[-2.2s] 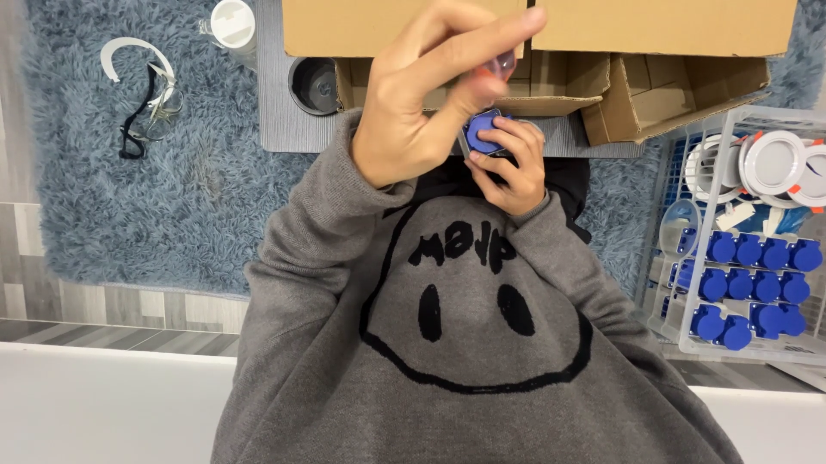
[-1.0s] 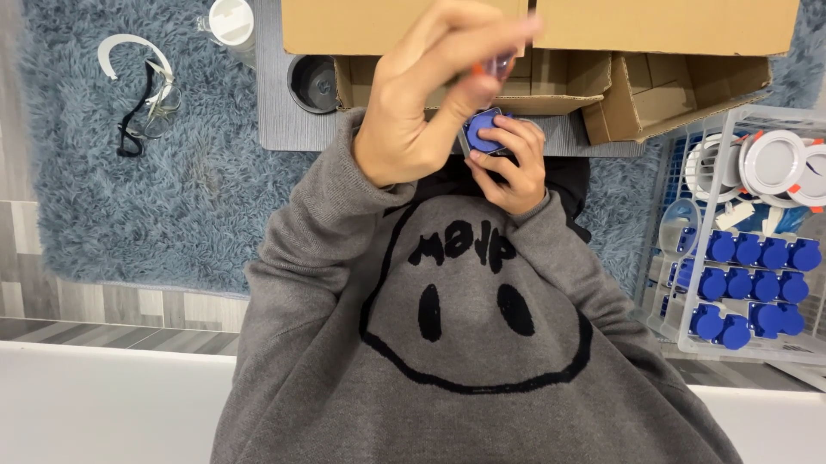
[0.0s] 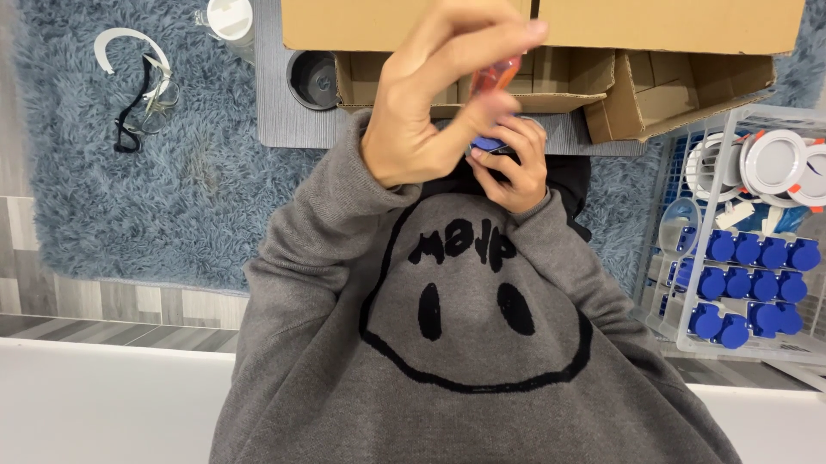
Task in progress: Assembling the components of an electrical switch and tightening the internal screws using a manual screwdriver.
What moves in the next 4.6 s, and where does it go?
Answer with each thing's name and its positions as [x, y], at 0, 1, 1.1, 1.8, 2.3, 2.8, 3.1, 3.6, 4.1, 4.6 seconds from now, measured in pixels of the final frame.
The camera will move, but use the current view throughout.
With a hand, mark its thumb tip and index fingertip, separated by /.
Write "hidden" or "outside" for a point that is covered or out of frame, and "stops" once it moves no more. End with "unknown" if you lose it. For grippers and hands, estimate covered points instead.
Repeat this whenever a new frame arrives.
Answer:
orange-handled screwdriver: [497, 75] [503, 81] [504, 78] [502, 76] [499, 76] [498, 68] [496, 67] [490, 67] [493, 76] [487, 58]
left hand: [502, 83]/[530, 33] [486, 70]/[530, 25] [503, 86]/[533, 34] [487, 75]/[532, 28] [487, 65]/[530, 26] [489, 75]/[521, 28] [490, 68]/[518, 21] [487, 81]/[510, 21] [503, 96]/[511, 28] [493, 79]/[497, 11]

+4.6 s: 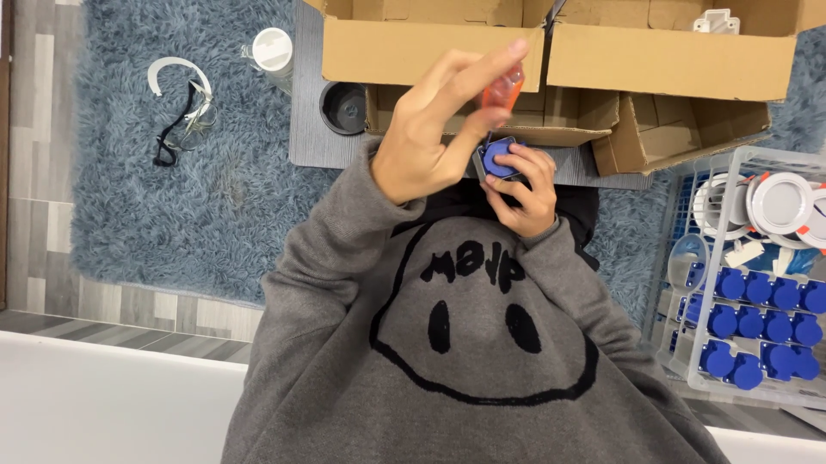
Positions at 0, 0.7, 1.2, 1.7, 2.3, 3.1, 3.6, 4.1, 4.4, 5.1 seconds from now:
orange-handled screwdriver: [502, 93] [465, 121] [489, 258] [489, 203] hidden hidden hidden hidden hidden hidden
blue and white electrical socket: [498, 160] [499, 160] [508, 159] [529, 174] [509, 203] [508, 208] stops
left hand: [507, 111]/[512, 54] [487, 143]/[459, 80] [485, 253]/[513, 244] [501, 243]/[512, 224] [491, 208]/[500, 162] [490, 222]/[500, 169] [495, 237]/[502, 174] [487, 215]/[496, 180] [496, 238]/[502, 189] [484, 210]/[500, 179]
right hand: [483, 179]/[490, 182] [483, 181]/[490, 184] [493, 182]/[530, 156] [518, 193]/[562, 154] [512, 233]/[545, 177] [505, 236]/[520, 187] [516, 218]/[521, 173] [505, 235]/[524, 168] [524, 218]/[517, 173] [503, 229]/[505, 205]

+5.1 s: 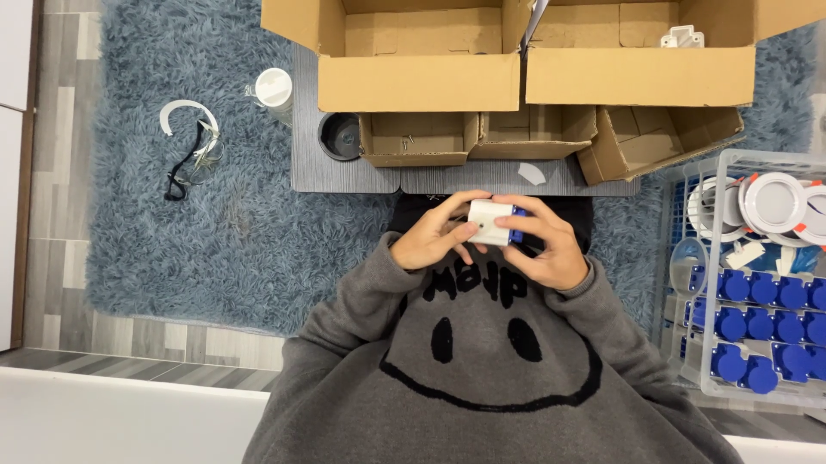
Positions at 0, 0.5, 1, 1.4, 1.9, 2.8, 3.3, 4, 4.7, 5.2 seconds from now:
left hand: [475, 225]/[489, 194] [487, 255]/[487, 195] [476, 229]/[484, 190] [488, 246]/[489, 204] [480, 230]/[481, 183] [487, 258]/[490, 202] [479, 232]/[488, 192] [487, 250]/[485, 187] [477, 232]/[486, 194] [485, 255]/[487, 194]
right hand: [495, 242]/[494, 219] [518, 226]/[514, 185] [492, 246]/[503, 212] [516, 235]/[507, 188] [495, 240]/[505, 198] [512, 230]/[508, 189] [491, 247]/[499, 212] [502, 233]/[506, 184] [489, 247]/[501, 196] [498, 237]/[510, 185]

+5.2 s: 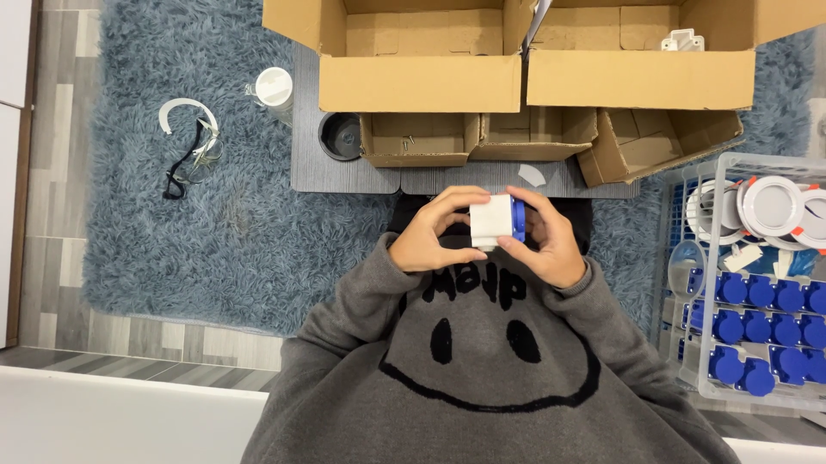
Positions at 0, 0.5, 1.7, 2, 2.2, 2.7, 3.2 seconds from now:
left hand: [486, 256]/[489, 195] [480, 235]/[482, 187] [484, 249]/[483, 189] [471, 222]/[483, 190] [474, 223]/[484, 194] [486, 255]/[486, 202] [470, 220]/[479, 184]
right hand: [499, 239]/[511, 186] [490, 251]/[503, 200] [504, 228]/[510, 185] [491, 239]/[497, 202] [490, 244]/[494, 213] [508, 225]/[506, 185] [495, 245]/[501, 206]

